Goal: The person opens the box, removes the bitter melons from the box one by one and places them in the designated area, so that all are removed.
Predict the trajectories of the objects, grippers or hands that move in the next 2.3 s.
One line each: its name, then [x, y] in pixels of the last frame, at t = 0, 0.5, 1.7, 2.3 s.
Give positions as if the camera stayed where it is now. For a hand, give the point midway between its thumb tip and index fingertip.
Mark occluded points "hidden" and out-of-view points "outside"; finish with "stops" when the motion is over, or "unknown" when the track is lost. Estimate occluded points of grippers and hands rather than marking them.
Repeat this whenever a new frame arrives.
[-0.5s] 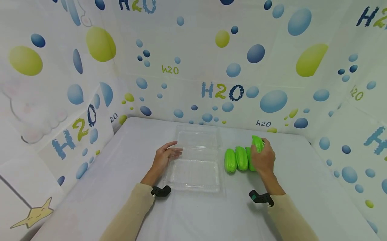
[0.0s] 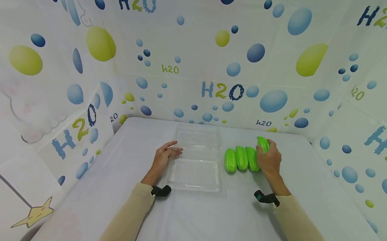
green bitter melon: [264, 145] [274, 144] [276, 157] [273, 158]
right hand: [260, 142] [270, 141] [272, 151] [269, 151]

